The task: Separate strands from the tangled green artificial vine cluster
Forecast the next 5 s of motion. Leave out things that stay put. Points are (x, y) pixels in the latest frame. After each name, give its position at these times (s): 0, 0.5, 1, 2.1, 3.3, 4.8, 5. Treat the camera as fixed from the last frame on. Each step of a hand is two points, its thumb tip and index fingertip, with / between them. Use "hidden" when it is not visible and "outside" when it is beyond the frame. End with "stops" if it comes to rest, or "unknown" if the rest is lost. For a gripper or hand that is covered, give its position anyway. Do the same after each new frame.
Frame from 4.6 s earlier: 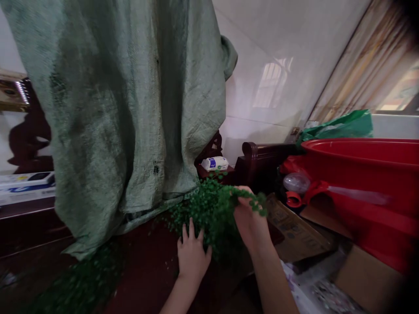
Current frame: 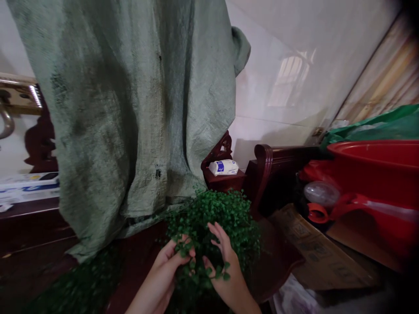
green artificial vine strand: (191, 256) (176, 272) (174, 268) (140, 256) (142, 283) (150, 274) (149, 273)
left hand: (193, 256)/(190, 253) (192, 274)/(182, 285) (180, 273)/(184, 281) (135, 270)/(133, 267) (137, 290)/(140, 299) (98, 268)/(105, 259) (89, 260)/(86, 260)
right hand: (211, 252)/(212, 227) (219, 245)/(205, 237) (219, 255)/(211, 245) (142, 252)/(141, 250) (147, 285)/(147, 291) (143, 275)/(146, 275) (144, 273)/(146, 276)

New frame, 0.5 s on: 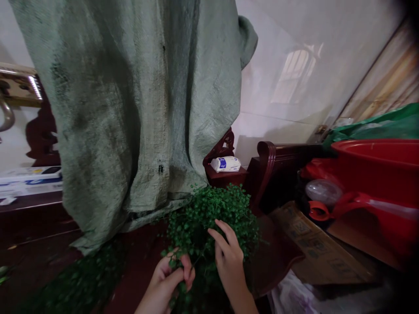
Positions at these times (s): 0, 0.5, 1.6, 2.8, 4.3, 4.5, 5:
green artificial vine strand: (180, 266) (177, 262) (144, 250) (146, 276) (153, 267) stops
left hand: (196, 268)/(186, 279) (183, 267)/(187, 275) (139, 264)/(137, 261) (141, 282)/(144, 291) (103, 261)/(109, 253) (94, 254)/(91, 253) (120, 258)/(122, 254)
right hand: (222, 241)/(207, 232) (222, 251)/(215, 241) (146, 246)/(145, 244) (151, 278)/(151, 284) (147, 268)/(150, 268) (148, 267)/(150, 269) (150, 267)/(147, 270)

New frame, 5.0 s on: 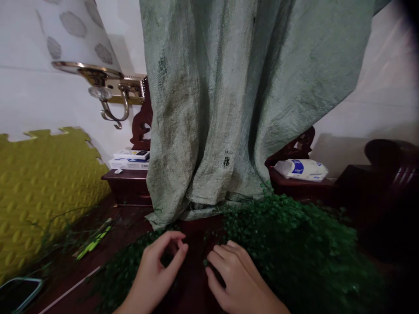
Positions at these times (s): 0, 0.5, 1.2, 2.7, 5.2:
green artificial vine strand: (211, 267) (204, 276) (203, 267) (201, 267) hidden
left hand: (185, 245)/(186, 241) (203, 277)/(203, 283) (205, 271)/(202, 282) (202, 259)/(198, 277) outside
right hand: (210, 268)/(208, 270) (210, 280)/(212, 293) (207, 267)/(205, 275) (210, 267)/(207, 278) (211, 274)/(198, 269)

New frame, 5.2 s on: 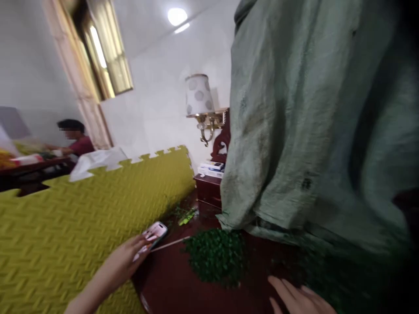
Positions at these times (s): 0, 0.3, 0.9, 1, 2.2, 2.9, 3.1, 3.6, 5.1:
green artificial vine strand: hidden hidden (276, 270) (277, 273) (278, 284) (280, 279) (278, 274) (278, 278) (285, 280)
left hand: (151, 245)/(152, 243) (161, 251)/(167, 247) (276, 292)/(287, 287) (269, 282)/(280, 281) (276, 284)/(277, 290) (275, 275)/(277, 281) (275, 275)/(275, 287) (277, 276)/(282, 289) (286, 282)/(281, 285)
right hand: (276, 296)/(262, 282) (277, 293)/(260, 279) (294, 286)/(271, 260) (292, 285)/(267, 261) (286, 292)/(276, 286) (282, 281)/(273, 275) (280, 277)/(275, 277) (281, 276)/(273, 276) (287, 287)/(274, 267)

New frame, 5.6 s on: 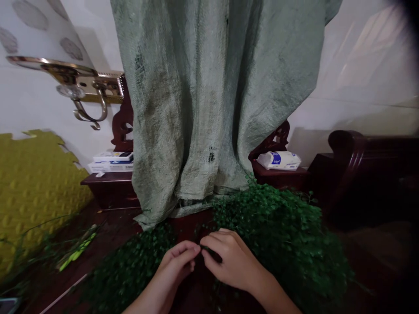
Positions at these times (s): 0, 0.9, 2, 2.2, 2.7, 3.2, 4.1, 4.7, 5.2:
right hand: (206, 250)/(201, 253) (204, 254)/(208, 261) (201, 252)/(195, 235) (202, 250)/(195, 230) (207, 254)/(196, 241) (210, 259)/(195, 243) (207, 258)/(196, 250) (204, 251)/(205, 259) (204, 253)/(206, 260)

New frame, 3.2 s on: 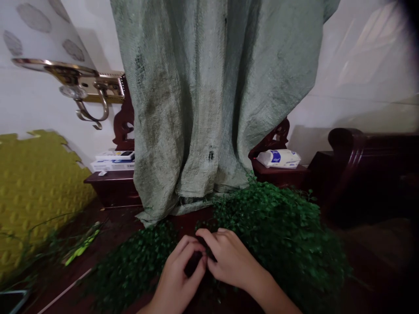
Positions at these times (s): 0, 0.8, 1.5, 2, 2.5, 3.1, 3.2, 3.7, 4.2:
green artificial vine strand: (204, 247) (204, 248) (201, 247) (199, 247) (198, 247) (197, 245) (197, 245) (201, 232) hidden
left hand: (207, 257)/(211, 257) (204, 250)/(209, 251) (199, 245)/(200, 249) (199, 247)/(199, 248) (199, 244)/(197, 247) (197, 242)/(195, 242) (197, 242)/(195, 242) (185, 232)/(181, 231) (181, 234)/(176, 227)
right hand: (210, 254)/(196, 239) (207, 253)/(196, 246) (204, 247)/(205, 254) (204, 249)/(206, 256) (206, 249)/(201, 250) (199, 247)/(198, 248) (199, 248)/(198, 247) (204, 241)/(197, 235) (204, 248)/(190, 226)

